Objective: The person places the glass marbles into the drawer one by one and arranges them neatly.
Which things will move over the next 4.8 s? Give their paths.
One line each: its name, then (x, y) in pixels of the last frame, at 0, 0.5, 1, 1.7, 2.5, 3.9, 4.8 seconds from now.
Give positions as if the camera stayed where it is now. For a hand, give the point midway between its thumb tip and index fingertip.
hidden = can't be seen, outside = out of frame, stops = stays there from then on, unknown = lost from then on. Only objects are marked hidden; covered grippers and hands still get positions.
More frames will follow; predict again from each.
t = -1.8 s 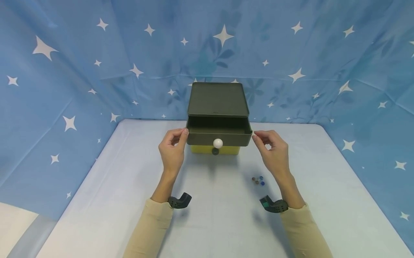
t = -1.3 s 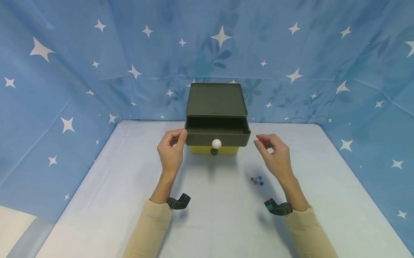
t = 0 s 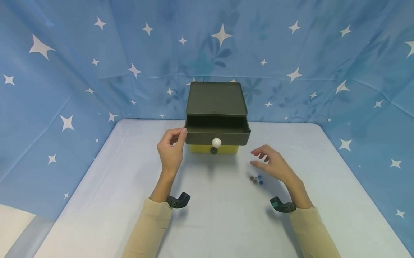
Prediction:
dark red glass marble: (252, 178) (252, 178) (252, 178) (252, 178) (252, 175) (252, 156) (254, 148)
right hand: (256, 159) (255, 167) (254, 173) (255, 176) (256, 175) (255, 157) (258, 149)

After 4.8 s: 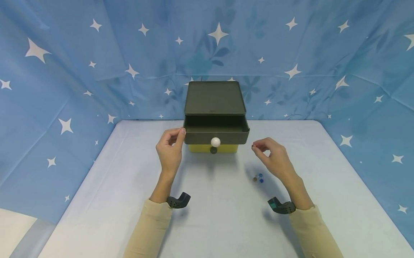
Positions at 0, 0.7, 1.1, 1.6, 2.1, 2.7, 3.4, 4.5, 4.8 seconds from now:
dark red glass marble: (253, 147) (253, 143) (252, 141) (249, 137) (248, 133) (248, 129) (248, 129) hidden hidden
right hand: (257, 148) (257, 145) (257, 143) (253, 138) (253, 134) (252, 130) (252, 130) (255, 135) (255, 137)

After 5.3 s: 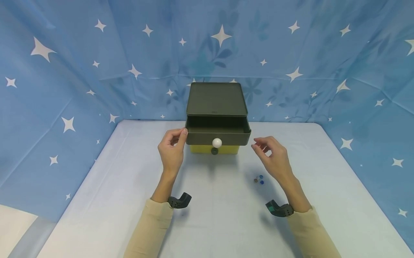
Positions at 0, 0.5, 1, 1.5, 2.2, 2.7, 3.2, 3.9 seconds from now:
right hand: (258, 144) (259, 146) (259, 148) (258, 151) (259, 158) (258, 164) (257, 171) (258, 179)

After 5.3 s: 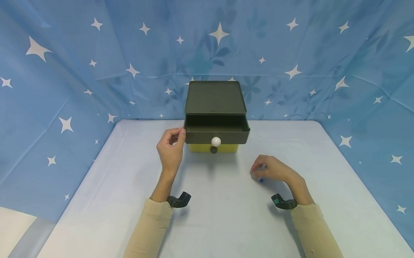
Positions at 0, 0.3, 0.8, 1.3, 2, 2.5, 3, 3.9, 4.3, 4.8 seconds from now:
amber glass marble: (252, 173) (253, 167) (254, 156) (254, 149) (254, 140) (251, 132) (248, 129) hidden hidden hidden
right hand: (257, 174) (257, 169) (258, 158) (259, 151) (258, 141) (255, 133) (252, 130) (252, 132) (253, 134) (257, 139)

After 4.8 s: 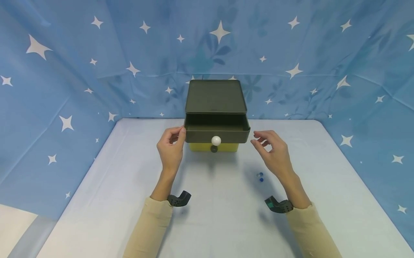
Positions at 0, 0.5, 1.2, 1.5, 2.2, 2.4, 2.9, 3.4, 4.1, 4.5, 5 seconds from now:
light blue glass marble: (261, 174) (261, 174) (261, 174) (261, 174) (261, 174) (261, 174) (261, 173) (261, 171) (260, 170) (260, 167) (259, 166)
right hand: (257, 138) (260, 145) (262, 154) (262, 158) (264, 168) (265, 170) (266, 173) (266, 173) (265, 171) (264, 169) (263, 168)

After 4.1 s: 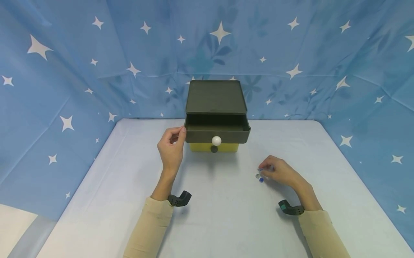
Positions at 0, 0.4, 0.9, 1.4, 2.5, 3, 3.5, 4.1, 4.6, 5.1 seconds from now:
light blue glass marble: (260, 170) (260, 167) (260, 166) (258, 165) (258, 161) (257, 158) (255, 155) (253, 142) (252, 133) (250, 129)
right hand: (265, 171) (264, 169) (263, 168) (262, 167) (261, 163) (260, 159) (257, 156) (256, 143) (256, 135) (254, 130)

